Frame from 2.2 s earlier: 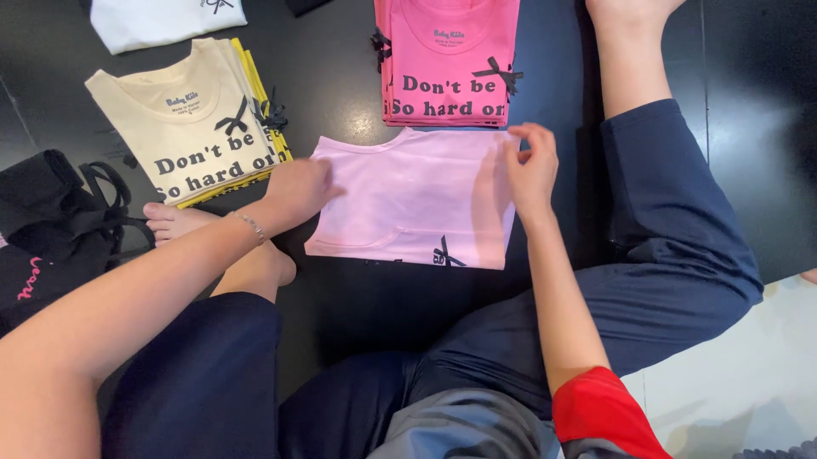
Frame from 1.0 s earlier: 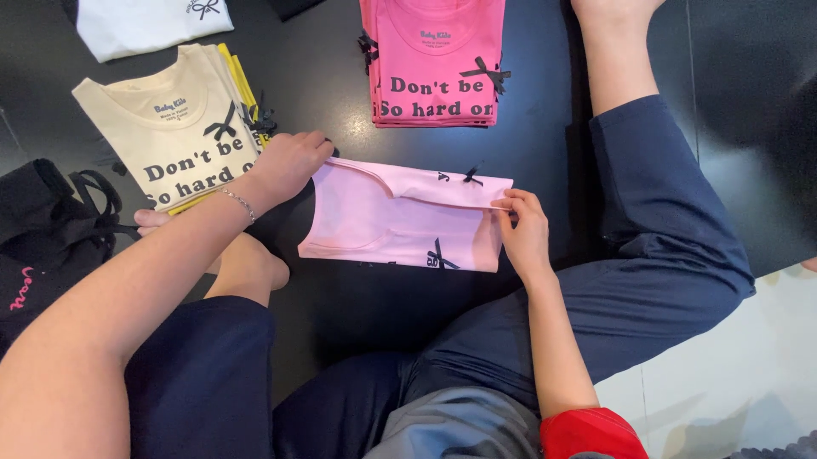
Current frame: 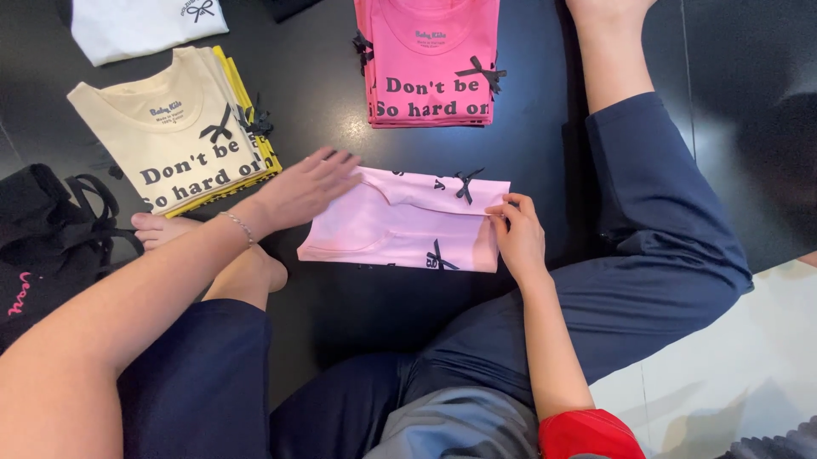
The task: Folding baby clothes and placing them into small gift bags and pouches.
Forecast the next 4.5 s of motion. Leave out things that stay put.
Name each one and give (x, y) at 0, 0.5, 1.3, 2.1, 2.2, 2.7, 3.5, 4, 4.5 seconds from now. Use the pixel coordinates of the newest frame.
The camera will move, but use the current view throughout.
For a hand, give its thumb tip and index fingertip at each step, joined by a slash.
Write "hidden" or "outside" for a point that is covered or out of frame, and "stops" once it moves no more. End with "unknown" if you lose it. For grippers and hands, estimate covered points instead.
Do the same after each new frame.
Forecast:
light pink baby tank top: (406, 219) (408, 221) (407, 220) (404, 218) (404, 218) (403, 219) (404, 217) (431, 212) (439, 210)
left hand: (328, 191)/(357, 172) (364, 229)/(388, 208) (354, 225)/(381, 207) (380, 229)/(401, 195) (378, 232)/(401, 200) (373, 228)/(389, 192) (341, 256)/(350, 180) (338, 259)/(363, 187) (359, 254)/(380, 185)
right hand: (493, 219)/(488, 215) (494, 219)/(488, 217) (497, 220)/(491, 217) (420, 222)/(421, 189) (424, 222)/(421, 190) (469, 207)/(479, 201) (484, 202)/(499, 208) (521, 192)/(534, 192) (522, 197)/(530, 176)

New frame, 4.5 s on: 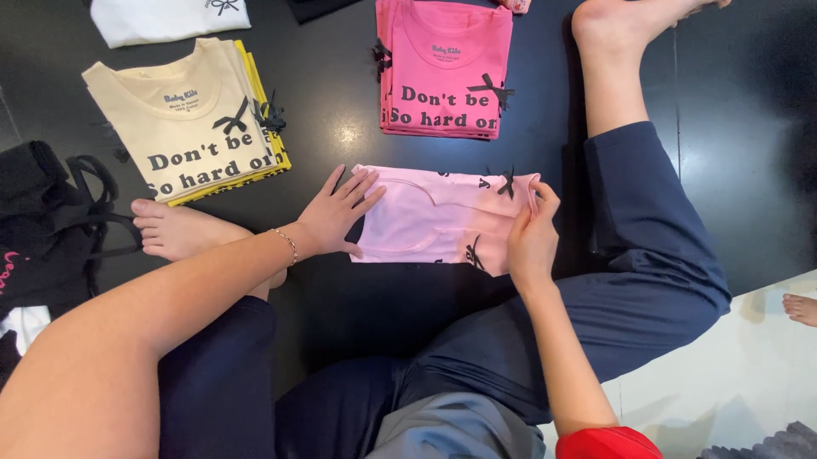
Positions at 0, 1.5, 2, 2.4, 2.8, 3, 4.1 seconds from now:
light pink baby tank top: (442, 217) (460, 221) (414, 216) stops
left hand: (357, 255)/(384, 188) (423, 259)/(464, 193) (423, 258)/(453, 195) (397, 229)/(409, 172) (365, 259)/(367, 172) (367, 267)/(369, 172) (350, 251)/(364, 166)
right hand: (524, 209)/(534, 190) (547, 213)/(552, 206) (451, 216)/(454, 199) (412, 214)/(417, 195) (391, 208)/(399, 189) (384, 204)/(391, 184) (359, 212)/(376, 185)

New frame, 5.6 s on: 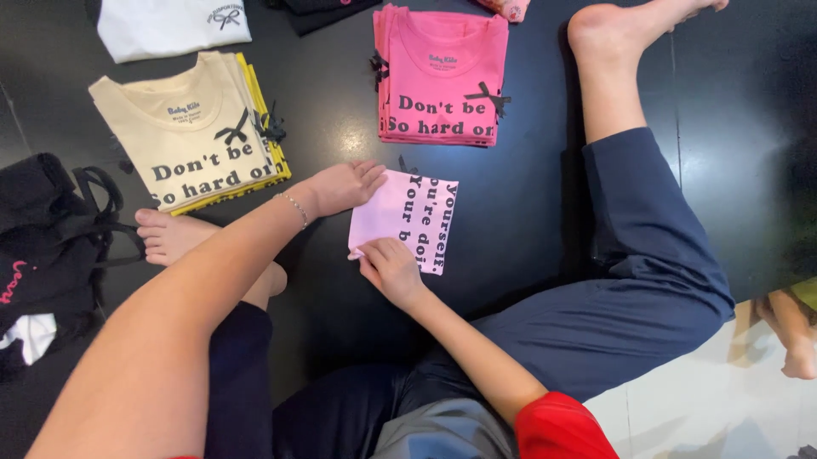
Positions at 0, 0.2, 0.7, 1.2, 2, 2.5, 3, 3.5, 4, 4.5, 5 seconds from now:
light pink baby tank top: (406, 221) (396, 224) (409, 238) (413, 235) (451, 167) (444, 72) (437, 63) (442, 61) (430, 66) stops
left hand: (365, 182)/(380, 175) (346, 205)/(345, 204) (358, 187)/(353, 193) (376, 211)/(355, 200) (412, 142)/(400, 134) (410, 39)/(396, 31) (390, 26)/(387, 34) (439, 73)/(445, 15) (427, 92)/(410, 17) (424, 112)/(407, 20) (420, 129)/(408, 24)
right hand: (361, 255)/(361, 248) (396, 264)/(388, 258) (466, 212)/(460, 207) (452, 217)/(453, 228) (501, 146)/(497, 142) (496, 47)/(494, 51) (492, 36)/(497, 45) (478, 42)/(501, 23) (427, 46)/(473, 4) (433, 52)/(479, 3) (419, 64)/(471, 7)

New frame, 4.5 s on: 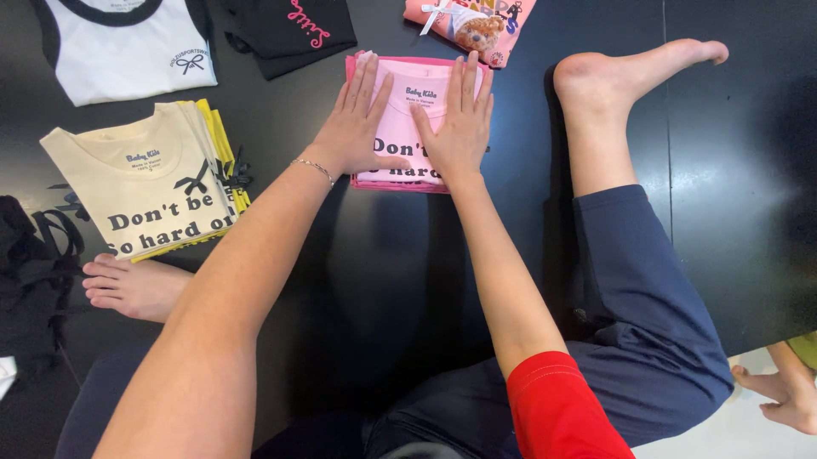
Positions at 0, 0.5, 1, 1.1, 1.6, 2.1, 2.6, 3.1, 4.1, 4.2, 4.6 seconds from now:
light pink baby tank top: (411, 124) (411, 126) (410, 127) (415, 119) (417, 123) (431, 131) stops
white baby camisole with pink print: (6, 374) (6, 374) (6, 374) (6, 374) (6, 374) (6, 374) (6, 374) (6, 374) (32, 412) (38, 420) outside
left hand: (405, 164)/(387, 73) (400, 180)/(389, 77) (403, 169)/(393, 97) (393, 178)/(394, 115) (377, 182)/(384, 141) (357, 209)/(362, 158) (40, 258)/outside (72, 310)/(10, 297) unknown
right hand: (414, 106)/(460, 62) (401, 114)/(453, 63) (410, 141)/(444, 101) (404, 155)/(437, 111) (428, 187)/(427, 151) (453, 204)/(478, 165) (486, 214)/(508, 184) (478, 217)/(501, 191) (416, 222)/(423, 202) (405, 229)/(407, 210) (276, 356)/(282, 251)

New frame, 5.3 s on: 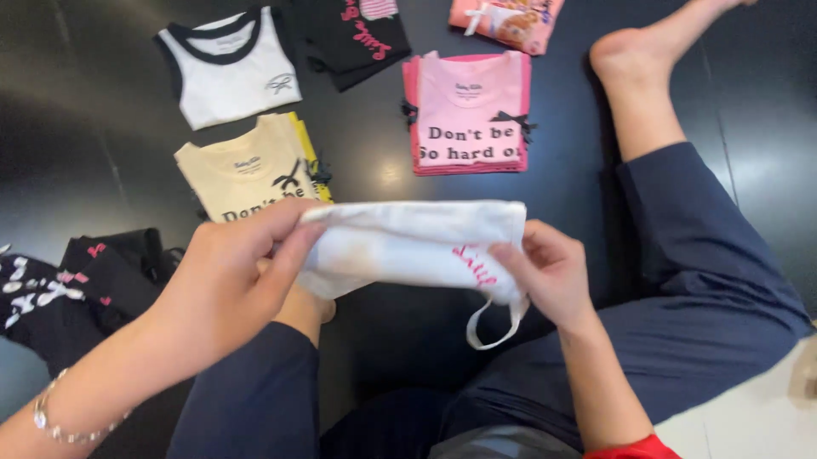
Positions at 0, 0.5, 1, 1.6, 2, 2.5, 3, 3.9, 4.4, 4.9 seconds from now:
white baby camisole with pink print: (415, 246) (482, 226) (436, 268) (436, 264) (435, 258) (431, 259) (428, 256) (427, 280) (426, 282) (434, 284)
left hand: (304, 237)/(321, 226) (391, 266)/(416, 252) (367, 319)/(362, 321) (370, 315)/(356, 315) (371, 282)/(367, 283) (369, 288)/(359, 289) (401, 206)/(414, 181) (366, 250)/(375, 252) (365, 260)/(378, 257) (384, 310)/(417, 291)
right hand: (500, 253)/(497, 233) (556, 287)/(559, 280) (455, 344)/(465, 333) (449, 353)/(448, 345) (462, 306)/(466, 292) (461, 312)/(469, 310) (481, 239)/(491, 228) (464, 299)/(465, 294) stops

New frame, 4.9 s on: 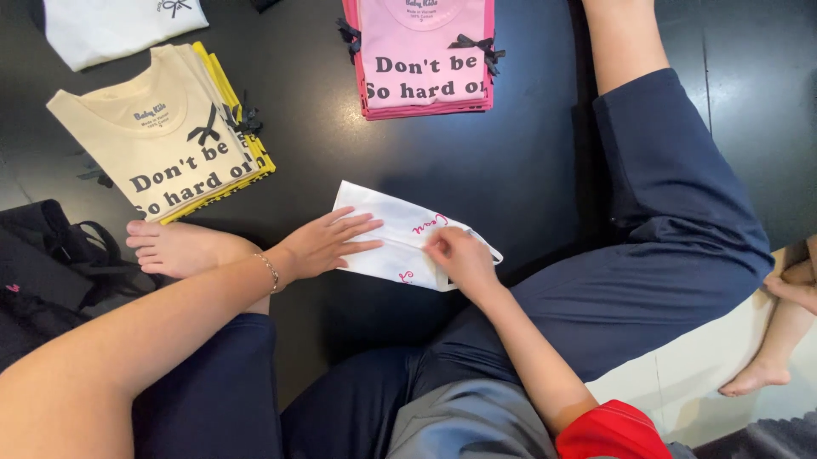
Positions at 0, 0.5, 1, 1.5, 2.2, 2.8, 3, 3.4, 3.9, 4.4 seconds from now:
white baby camisole with pink print: (398, 238) (396, 242) (380, 220) (380, 214) (373, 190) (371, 185) (370, 184) (364, 186) stops
left hand: (347, 267)/(381, 245) (335, 231)/(380, 223) (379, 293)/(388, 286) (372, 277)/(374, 274) (353, 192)/(345, 187) (345, 212)/(325, 186) (342, 212)/(321, 187) (344, 210)/(342, 173) (355, 229)/(367, 178) (352, 229)/(362, 168)
right hand: (429, 249)/(435, 248) (426, 247)/(443, 246) (445, 247)/(422, 241) (427, 255)/(415, 247) (404, 188)/(411, 196) (403, 183)/(415, 189) (402, 182)/(417, 187) (387, 185)/(408, 166) (355, 199)/(367, 156) (355, 200)/(367, 157)

